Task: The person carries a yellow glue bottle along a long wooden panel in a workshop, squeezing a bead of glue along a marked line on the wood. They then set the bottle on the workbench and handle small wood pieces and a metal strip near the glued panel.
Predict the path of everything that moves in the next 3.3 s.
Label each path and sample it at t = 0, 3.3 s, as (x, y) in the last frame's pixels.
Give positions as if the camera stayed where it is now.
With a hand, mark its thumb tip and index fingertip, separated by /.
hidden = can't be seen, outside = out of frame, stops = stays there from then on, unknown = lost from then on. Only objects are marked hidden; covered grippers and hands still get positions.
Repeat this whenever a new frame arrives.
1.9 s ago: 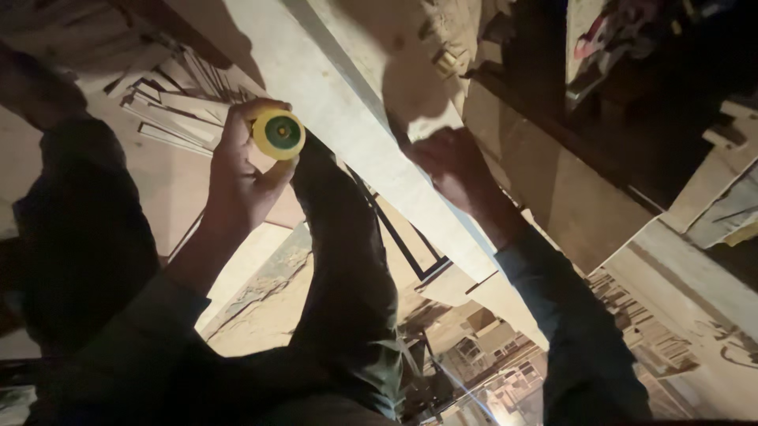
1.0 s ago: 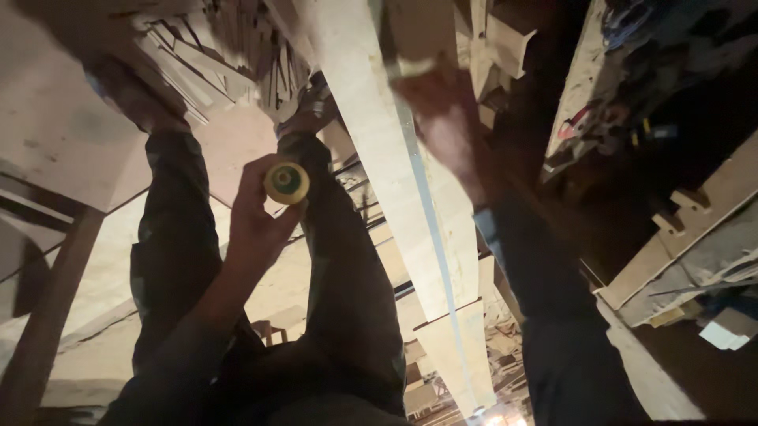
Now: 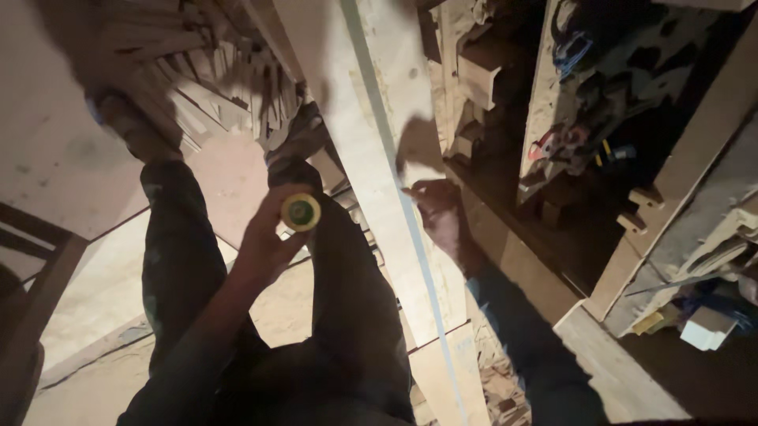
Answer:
small flat glue spreader: (405, 191) (247, 237)
left hand: (313, 230)/(307, 192) (251, 261)/(248, 253)

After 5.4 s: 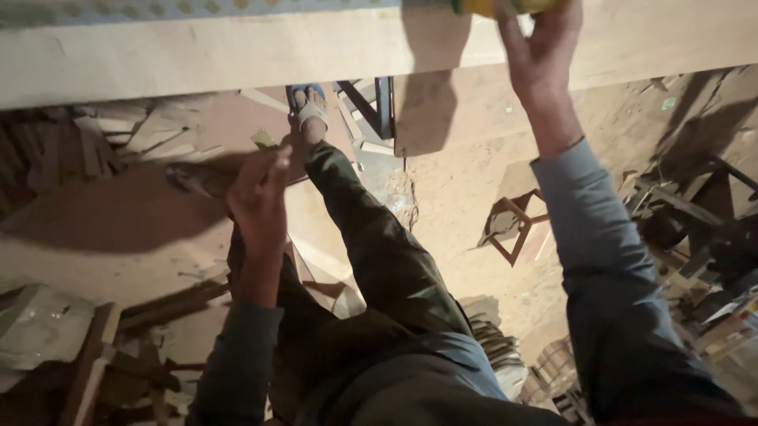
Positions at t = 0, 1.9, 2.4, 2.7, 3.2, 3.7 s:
yellow glue bottle with green cap: (507, 6) (101, 281) (96, 289) (107, 285) (114, 288) (159, 266)
small flat glue spreader: (264, 141) outside outside (13, 9) outside outside
left hand: (281, 162)/(281, 149) (112, 256)/(84, 256) (104, 265)/(78, 265) (118, 262)/(88, 263) (124, 264)/(98, 264) (175, 238)/(146, 243)
right hand: (496, 6)/outside outside outside unknown

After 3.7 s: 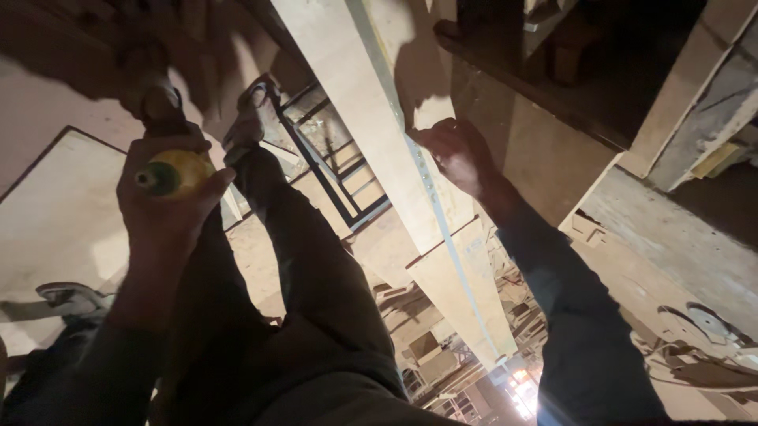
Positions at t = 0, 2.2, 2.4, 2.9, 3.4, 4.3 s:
yellow glue bottle with green cap: (174, 176) (56, 137) (134, 167) (227, 208) (254, 226) (270, 238)
small flat glue spreader: (410, 130) hidden (401, 137) (415, 161) (426, 181) (435, 217)
left hand: (232, 175)/(193, 150) (134, 143)/(81, 104) (193, 171)/(151, 144) (274, 206)/(242, 186) (293, 225)/(266, 204) (301, 236)/(284, 220)

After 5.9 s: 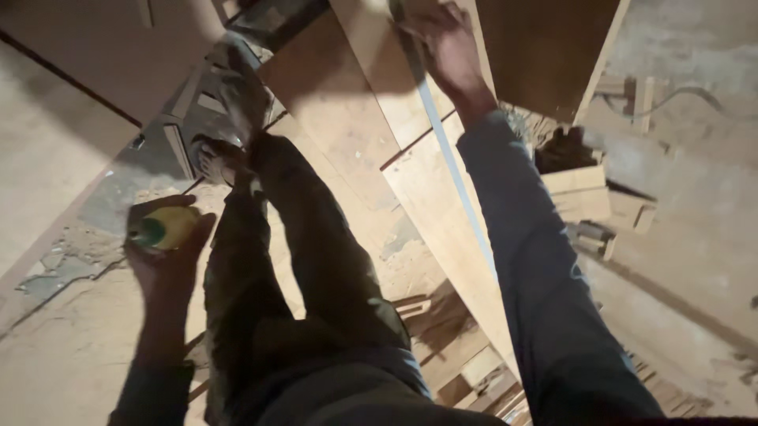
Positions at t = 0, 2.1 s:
yellow glue bottle with green cap: (166, 227) (228, 219)
left hand: (214, 218)/(182, 201) (265, 202)/(234, 194)
right hand: (422, 42)/(409, 29) (426, 4)/outside

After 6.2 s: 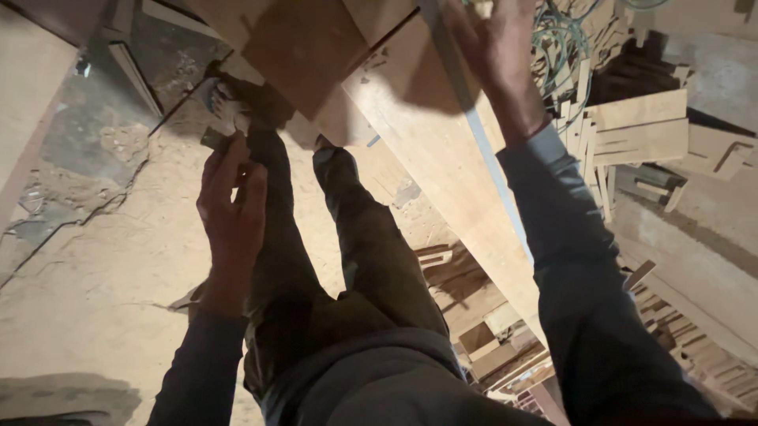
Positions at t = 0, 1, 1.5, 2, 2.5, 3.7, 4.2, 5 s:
yellow glue bottle with green cap: (481, 7) (486, 104) (497, 150) (531, 176) (412, 215) (230, 125) (224, 120) (248, 137)
small flat glue spreader: (214, 138) (293, 147) (331, 151) (369, 153) (394, 155) hidden hidden hidden
left hand: (258, 167)/(243, 135) (327, 181)/(316, 150) (359, 181)/(351, 152) (399, 183)/(389, 151) (444, 209)/(435, 160) (275, 119)/(238, 84) (273, 114)/(236, 79) (292, 131)/(258, 102)
right hand: (455, 5)/outside (473, 111)/(497, 83) (485, 158)/(505, 139) (520, 181)/(548, 163) (427, 184)/(407, 180) unknown

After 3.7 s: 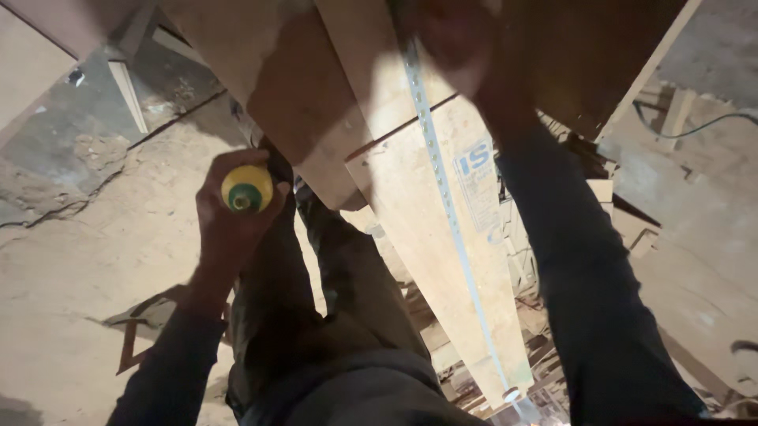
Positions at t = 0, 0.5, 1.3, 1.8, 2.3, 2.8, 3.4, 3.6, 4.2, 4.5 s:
yellow glue bottle with green cap: (246, 189) (244, 187) (260, 201) (280, 216) (288, 225) (309, 234) (319, 240) (320, 240) (320, 243) (323, 250)
small flat glue spreader: hidden hidden hidden hidden (425, 110) (442, 135) (441, 169) (448, 213) (449, 195) (425, 144)
left hand: (286, 188)/(261, 157) (286, 186)/(261, 155) (299, 199)/(274, 173) (316, 213)/(292, 190) (323, 220)/(301, 201) (342, 231)/(321, 215) (351, 238)/(331, 220) (351, 238)/(331, 221) (351, 242)/(330, 224) (353, 248)/(332, 232)

